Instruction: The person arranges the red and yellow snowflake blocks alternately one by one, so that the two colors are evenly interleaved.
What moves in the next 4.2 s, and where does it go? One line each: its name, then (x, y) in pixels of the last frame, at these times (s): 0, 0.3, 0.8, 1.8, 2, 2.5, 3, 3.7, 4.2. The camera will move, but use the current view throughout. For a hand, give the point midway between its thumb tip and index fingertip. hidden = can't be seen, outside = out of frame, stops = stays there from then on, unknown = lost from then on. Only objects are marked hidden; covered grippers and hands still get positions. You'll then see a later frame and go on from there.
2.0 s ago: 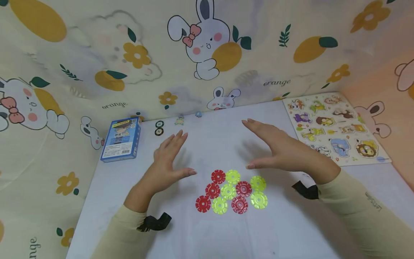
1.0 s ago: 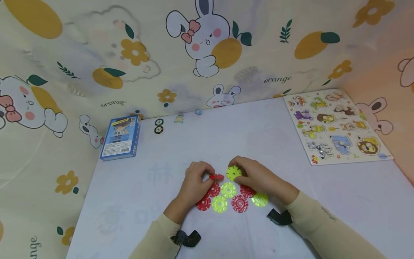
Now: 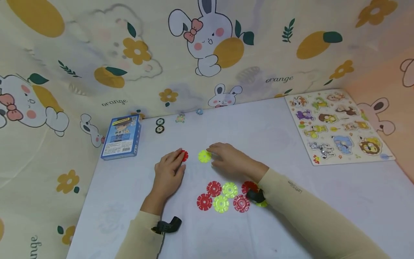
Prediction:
yellow snowflake block: (204, 156) (202, 156) (195, 154) stops
red snowflake block: (214, 189) (214, 189) (214, 189) (214, 189) (214, 189) (214, 189) (214, 188) (214, 163) (208, 153)
left hand: (188, 158) (187, 158) (188, 158) (191, 159) (198, 164) (198, 163) unknown
right hand: (213, 157) (210, 166) (204, 165) (202, 163) (206, 154) (225, 161) (217, 187) (218, 158) (214, 164)

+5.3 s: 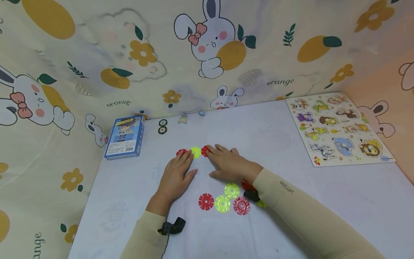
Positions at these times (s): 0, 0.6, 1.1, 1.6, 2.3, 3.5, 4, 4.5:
yellow snowflake block: (232, 191) (232, 191) (232, 191) (232, 192) (234, 188) (222, 151) (220, 149) (219, 150)
right hand: (212, 164) (213, 153) (232, 164) (236, 191) (234, 187) (229, 156) (226, 160) (224, 161)

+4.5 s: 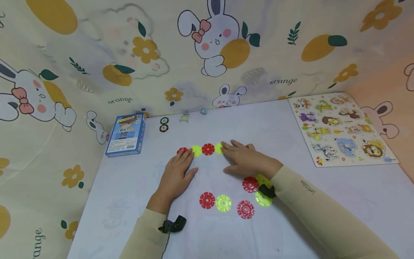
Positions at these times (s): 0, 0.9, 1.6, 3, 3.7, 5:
red snowflake block: (250, 185) (250, 185) (250, 184) (233, 146) stops
right hand: (226, 160) (230, 149) (253, 182) (238, 156) (237, 160) (236, 159)

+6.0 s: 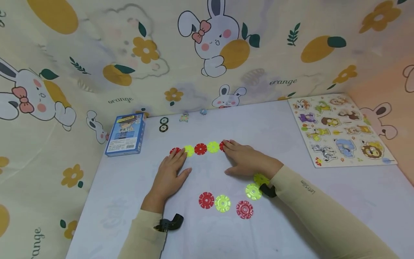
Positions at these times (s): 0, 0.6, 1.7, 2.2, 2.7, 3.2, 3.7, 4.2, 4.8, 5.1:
yellow snowflake block: (261, 179) (261, 179) (261, 173) (243, 145) (240, 143) stops
red snowflake block: (206, 200) (206, 200) (206, 200) (206, 200) (206, 200) (206, 200) (206, 200) (206, 200) (217, 191) (232, 164)
right hand: (227, 160) (229, 152) (265, 170) (250, 144) (243, 155) (242, 155) (232, 156) (207, 196) (211, 185) (232, 162)

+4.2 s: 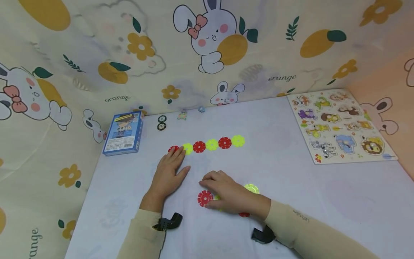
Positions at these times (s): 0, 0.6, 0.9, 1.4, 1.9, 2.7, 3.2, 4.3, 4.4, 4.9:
red snowflake block: (205, 199) (215, 189) (231, 162) (254, 139) stops
yellow snowflake block: (222, 202) (222, 202) (222, 202) (222, 202) (222, 202) (222, 202) (222, 202) (254, 147) (263, 142) (266, 137)
right hand: (206, 194) (209, 184) (231, 160) (261, 136) (252, 149) (249, 143) (231, 164) (258, 142) (269, 137) (269, 145)

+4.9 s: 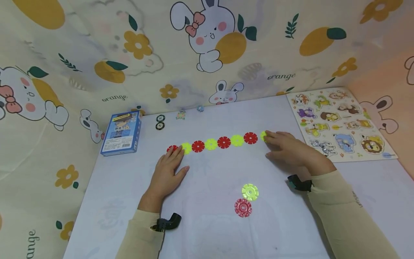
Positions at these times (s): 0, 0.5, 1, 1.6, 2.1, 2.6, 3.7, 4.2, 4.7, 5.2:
red snowflake block: (243, 208) (243, 208) (243, 208) (243, 208) (240, 207) (244, 159) (276, 134) stops

